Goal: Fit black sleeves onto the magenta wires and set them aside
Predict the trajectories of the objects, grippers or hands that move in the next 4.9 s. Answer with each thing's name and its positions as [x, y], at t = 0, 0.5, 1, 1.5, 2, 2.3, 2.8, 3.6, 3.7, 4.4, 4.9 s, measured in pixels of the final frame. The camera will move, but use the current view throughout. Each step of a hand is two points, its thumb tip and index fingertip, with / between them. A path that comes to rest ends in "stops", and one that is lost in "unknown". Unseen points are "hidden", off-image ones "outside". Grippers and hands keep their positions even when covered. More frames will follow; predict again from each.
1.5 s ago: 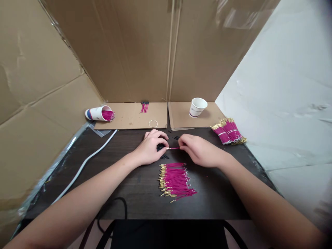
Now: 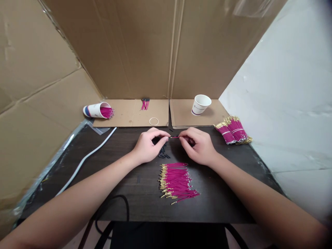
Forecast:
magenta wire with gold tip: [176, 137] [177, 137] [177, 137] [177, 137] [176, 138] [180, 135] [189, 133] hidden hidden hidden hidden
small black sleeve: [170, 137] [173, 137] [172, 136] [173, 137] [172, 138] [173, 135] [183, 132] hidden hidden hidden hidden
left hand: [167, 138]/[170, 138] [168, 138]/[170, 139] [168, 138]/[170, 138] [168, 139]/[171, 139] [169, 138]/[171, 139] [168, 139]/[169, 130] [165, 139]/[166, 140] [166, 140]/[167, 140] [167, 141]/[167, 143] [174, 147]/[174, 146] [172, 146]/[172, 148]
right hand: [182, 138]/[179, 140] [182, 139]/[179, 141] [181, 139]/[177, 141] [181, 139]/[178, 141] [180, 139]/[178, 141] [184, 134]/[181, 137] [193, 133]/[191, 134] [195, 140]/[190, 140] [195, 142]/[190, 144] [178, 149]/[177, 152] [176, 148]/[176, 148]

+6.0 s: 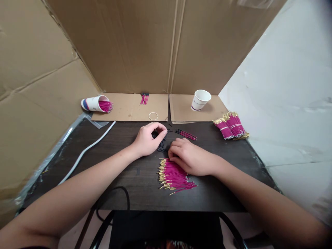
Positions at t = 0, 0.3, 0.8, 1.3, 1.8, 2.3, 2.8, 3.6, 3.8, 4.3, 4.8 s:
magenta wire with gold tip: hidden hidden hidden hidden hidden [173, 148] [177, 134] stops
right hand: [171, 158]/[173, 161] [170, 158]/[172, 161] [171, 158]/[173, 160] [175, 158]/[176, 161] [172, 156]/[174, 158] [176, 147]/[177, 151] [181, 135]/[180, 135] [181, 136]/[179, 136] [181, 135]/[179, 136] [180, 137]/[177, 138] [178, 138]/[177, 138]

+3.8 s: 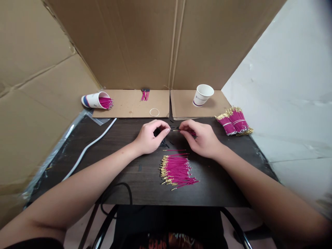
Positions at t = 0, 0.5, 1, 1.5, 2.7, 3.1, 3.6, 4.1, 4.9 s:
bunch of black-sleeved magenta wires: hidden hidden hidden hidden [186, 130] [186, 128] [187, 126] [185, 125] [173, 128]
left hand: [169, 130]/[169, 131] [170, 131]/[171, 133] [171, 132]/[171, 133] [170, 134]/[170, 130] [166, 132]/[167, 130] [166, 132]/[167, 130] [166, 132]/[167, 131] [168, 131]/[169, 132] [179, 130]/[177, 131]
right hand: [183, 131]/[181, 132] [181, 133]/[179, 134] [180, 134]/[178, 134] [182, 132]/[181, 131] [191, 134]/[195, 131] [191, 131]/[194, 131] [192, 130]/[192, 130] [189, 130]/[191, 133] [173, 135]/[172, 139]

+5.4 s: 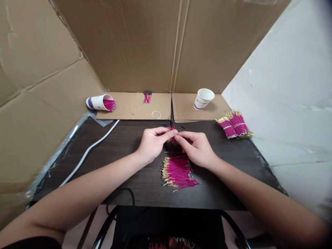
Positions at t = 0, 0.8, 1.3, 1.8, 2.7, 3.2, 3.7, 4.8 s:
bunch of black-sleeved magenta wires: [173, 131] [174, 132] [173, 131] [174, 131] [136, 97] [141, 99] stops
single black-sleeved magenta wire: [185, 129] [185, 129] [185, 129] [185, 129] [185, 129] [189, 131] [189, 129] [187, 116]
left hand: [180, 131]/[176, 136] [182, 133]/[176, 137] [180, 133]/[177, 138] [181, 133]/[178, 137] [143, 98]/[135, 98] [144, 98]/[138, 96] unknown
right hand: [175, 137]/[170, 141] [174, 139]/[172, 147] [172, 140]/[170, 147] [172, 140]/[170, 147] [190, 133]/[194, 132] [192, 135]/[196, 134] [194, 132]/[194, 134] [187, 126]/[194, 128]

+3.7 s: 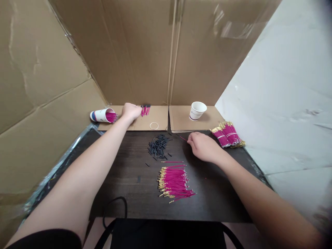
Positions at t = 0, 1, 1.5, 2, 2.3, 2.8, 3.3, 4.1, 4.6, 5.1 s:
magenta wire with gold tip: [173, 162] [173, 162] [173, 162] [173, 162] [173, 162] [173, 162] [173, 162] [171, 163] [177, 146] [179, 135]
single black-sleeved magenta wire: [184, 139] [179, 129] [134, 108] [140, 111] hidden hidden hidden hidden hidden hidden
right hand: [190, 141]/[190, 144] [182, 137]/[188, 138] [174, 148]/[176, 141] [173, 150]/[174, 143] [173, 150]/[174, 144] [173, 151]/[173, 145] [173, 152]/[173, 149] [175, 163]/[177, 164] [179, 147]/[181, 147] [178, 136]/[179, 139]

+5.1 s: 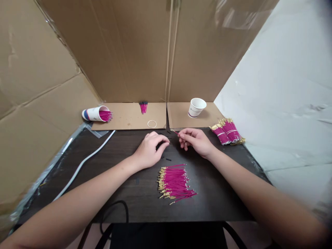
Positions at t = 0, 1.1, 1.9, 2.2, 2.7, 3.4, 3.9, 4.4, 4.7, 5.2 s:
magenta wire with gold tip: [178, 133] [175, 138] stops
left hand: [167, 144]/[168, 145] [165, 137]/[166, 136] [167, 140]/[169, 140] [167, 141]/[170, 141] [167, 141]/[169, 141] [159, 138]/[159, 138] [163, 148]/[165, 147] [166, 142]/[165, 143] stops

